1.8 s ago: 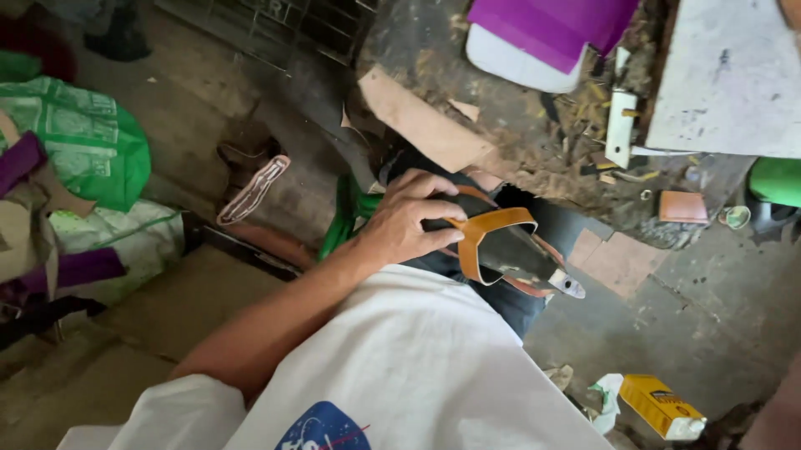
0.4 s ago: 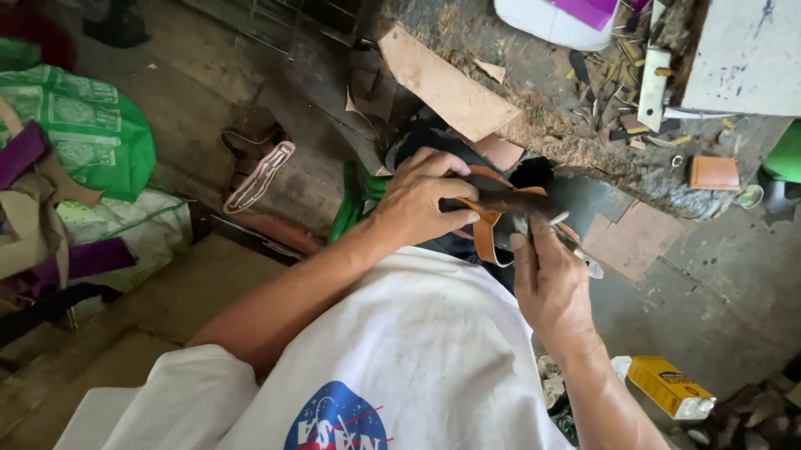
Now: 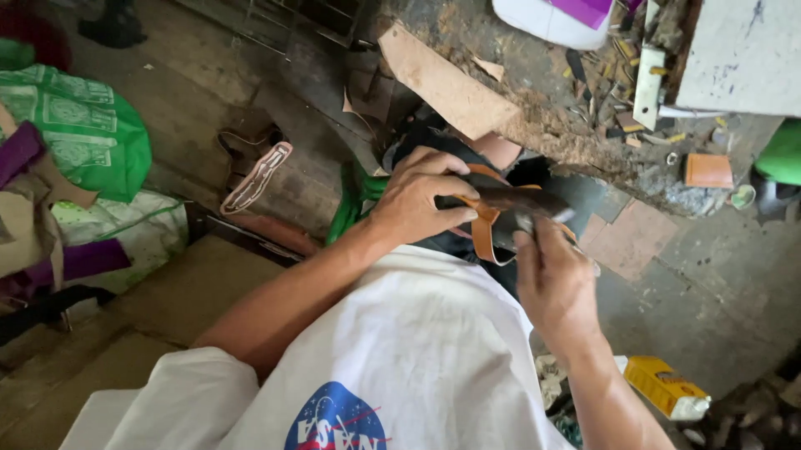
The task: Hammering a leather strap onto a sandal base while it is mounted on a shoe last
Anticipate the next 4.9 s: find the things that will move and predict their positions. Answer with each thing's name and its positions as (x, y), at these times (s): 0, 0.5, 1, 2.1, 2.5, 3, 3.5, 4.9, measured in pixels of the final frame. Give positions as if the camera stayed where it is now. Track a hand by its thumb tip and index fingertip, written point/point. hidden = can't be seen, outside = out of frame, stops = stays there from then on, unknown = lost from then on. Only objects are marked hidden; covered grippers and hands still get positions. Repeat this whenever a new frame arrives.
leather sandal on a dark shoe last: (496, 229) (499, 224) (496, 227) (499, 219) (501, 220) (507, 211) (514, 218) (513, 217)
metal cobbler's hammer: (523, 206) (557, 209) (521, 200) (554, 210) (555, 213) (541, 233) outside (759, 55)
left hand: (477, 216)/(475, 195) (475, 214)/(474, 195) (471, 200)/(473, 195) (467, 201)/(469, 193) stops
right hand: (519, 237)/(530, 220) (536, 238)/(548, 216) (521, 230)/(529, 209) (531, 244)/(537, 228) (529, 243)/(535, 233) (526, 257)/(533, 247) outside (637, 22)/(644, 56)

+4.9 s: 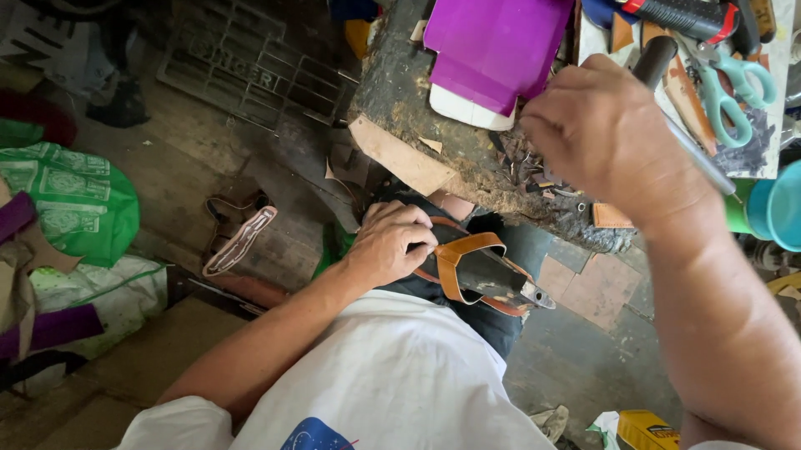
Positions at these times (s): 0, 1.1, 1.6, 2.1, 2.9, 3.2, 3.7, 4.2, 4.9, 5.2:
leather sandal on a dark shoe last: (471, 264) (471, 264) (467, 266) (465, 263) (475, 259) (474, 258) (470, 256) (469, 254) (458, 252) (459, 253)
left hand: (428, 247)/(430, 248) (428, 247)/(430, 248) (426, 247)/(425, 252) (425, 239)/(420, 249) (445, 259)/(449, 245) (448, 258)/(449, 243) (445, 256)/(449, 242) (443, 256)/(452, 217) (442, 256)/(444, 245) (441, 256)/(444, 245)
right hand: (527, 115)/(538, 136) (548, 106)/(553, 121) (528, 115)/(555, 134) (572, 257)/(559, 274) (447, 300)/(449, 302) (459, 294)/(458, 295) (465, 272)/(465, 274) (462, 276)/(463, 276) (470, 250)/(470, 254) (475, 252)/(475, 258)

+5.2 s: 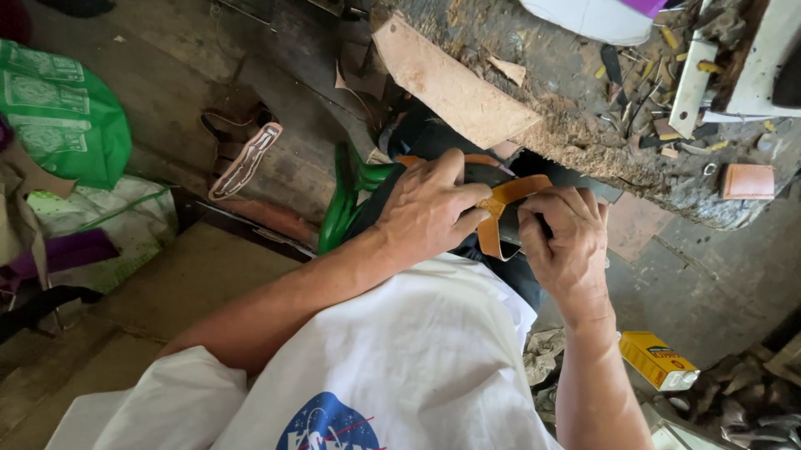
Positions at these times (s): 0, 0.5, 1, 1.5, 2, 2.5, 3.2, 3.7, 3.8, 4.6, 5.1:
leather sandal on a dark shoe last: (504, 210) (502, 211) (498, 214) (497, 212) (500, 216) (506, 216) (505, 214) (520, 222) (518, 220) (509, 236) (509, 234)
metal cobbler's hammer: (789, 75) (789, 75) (789, 75) (789, 75) (789, 75) (789, 75) (789, 75) (789, 75) outside (561, 225) (557, 219)
right hand: (526, 211)/(525, 218) (515, 210)/(520, 214) (504, 204)/(505, 207) (513, 205)/(510, 205) (511, 205)/(507, 202) (524, 218)/(516, 211) (523, 217)/(510, 207) outside outside (560, 253)/(560, 238) (547, 246)/(547, 252)

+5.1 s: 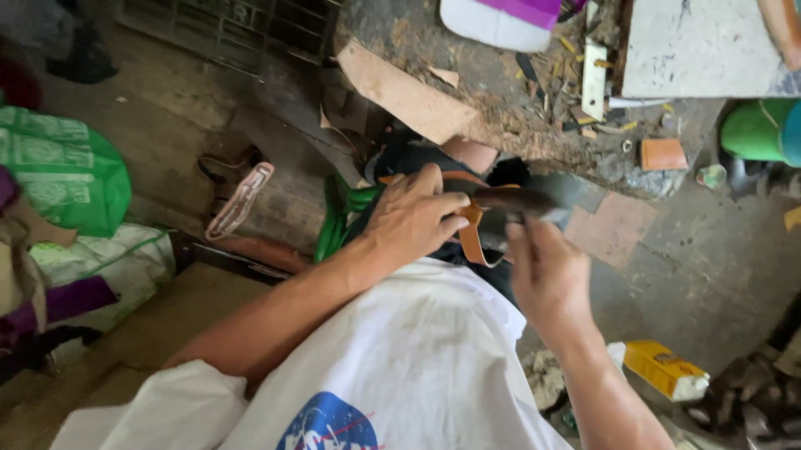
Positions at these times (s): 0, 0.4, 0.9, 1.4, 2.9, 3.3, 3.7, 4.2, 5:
leather sandal on a dark shoe last: (484, 228) (490, 227) (486, 222) (479, 228) (498, 218) (501, 223) (520, 233) (511, 248) (512, 220)
metal cobbler's hammer: (521, 204) (549, 211) (547, 207) (529, 215) (672, 63) stops
left hand: (466, 218)/(464, 202) (463, 218)/(465, 201) (460, 217)/(462, 199) (459, 219)/(463, 199) (463, 219)/(471, 191) (465, 246)/(489, 191) (517, 226)/(501, 203) (490, 215)/(484, 212) (444, 217)/(501, 190)
right hand: (516, 230)/(518, 236) (535, 239)/(542, 241) (527, 236)/(527, 235) (522, 237)/(528, 229) unknown

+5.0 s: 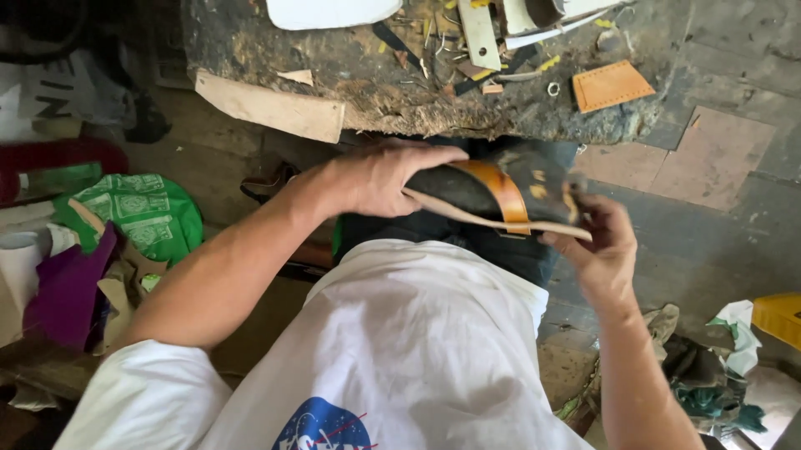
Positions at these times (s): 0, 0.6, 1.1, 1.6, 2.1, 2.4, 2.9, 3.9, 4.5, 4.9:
leather sandal on a dark shoe last: (493, 194) (471, 185) (475, 174) (471, 178) (465, 183) (467, 187) (485, 190) (483, 190) (475, 191) (475, 205)
left hand: (414, 205)/(468, 164) (393, 178)/(399, 132) (392, 164)/(394, 149) (381, 166)/(391, 130) (381, 173)/(393, 133) (359, 139)/(381, 134) (419, 107)/(442, 117) (427, 117)/(427, 109) (424, 155)/(429, 157) (440, 205)/(467, 164)
right hand: (554, 243)/(585, 200) (535, 225)/(565, 187) (562, 174)/(563, 171) (534, 203)/(545, 179) (524, 225)/(537, 186) (514, 232)/(534, 199) (528, 237)/(569, 197) (534, 239)/(567, 212) (563, 226)/(566, 203) (563, 241)/(569, 205)

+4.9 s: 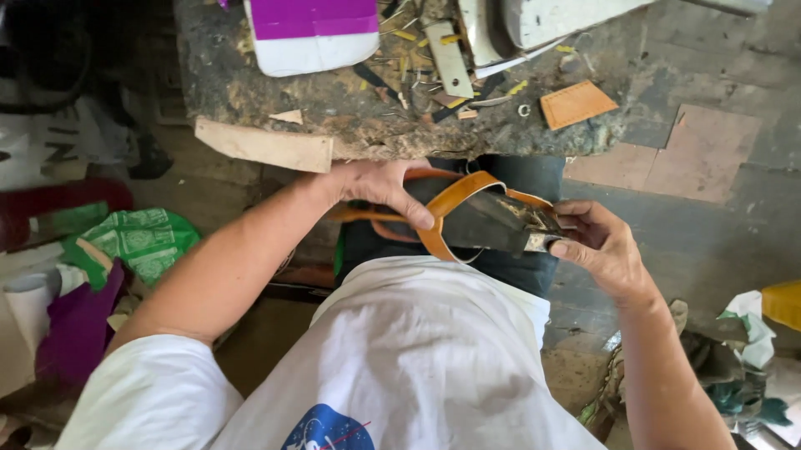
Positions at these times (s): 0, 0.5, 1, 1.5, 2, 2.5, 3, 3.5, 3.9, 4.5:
leather sandal on a dark shoe last: (466, 219) (488, 229) (548, 242) (575, 242) (573, 246) (506, 301) (494, 263) (495, 266) (495, 269) (497, 275)
left hand: (430, 222)/(454, 181) (449, 261)/(471, 204) (490, 269)/(519, 220) (507, 280)/(544, 221) (502, 292)/(548, 213) (442, 314)/(516, 250) (432, 267)/(502, 227) (428, 265)/(499, 236) (429, 263)/(505, 239) (430, 268)/(511, 244)
right hand: (554, 247)/(557, 211) (611, 208)/(605, 179) (577, 253)/(581, 238) (597, 257)/(608, 235) (610, 248)/(622, 229) (568, 252)/(527, 249) (524, 222)/(519, 227) (537, 223)/(531, 231) (540, 232)/(536, 239) (536, 256)/(534, 247)

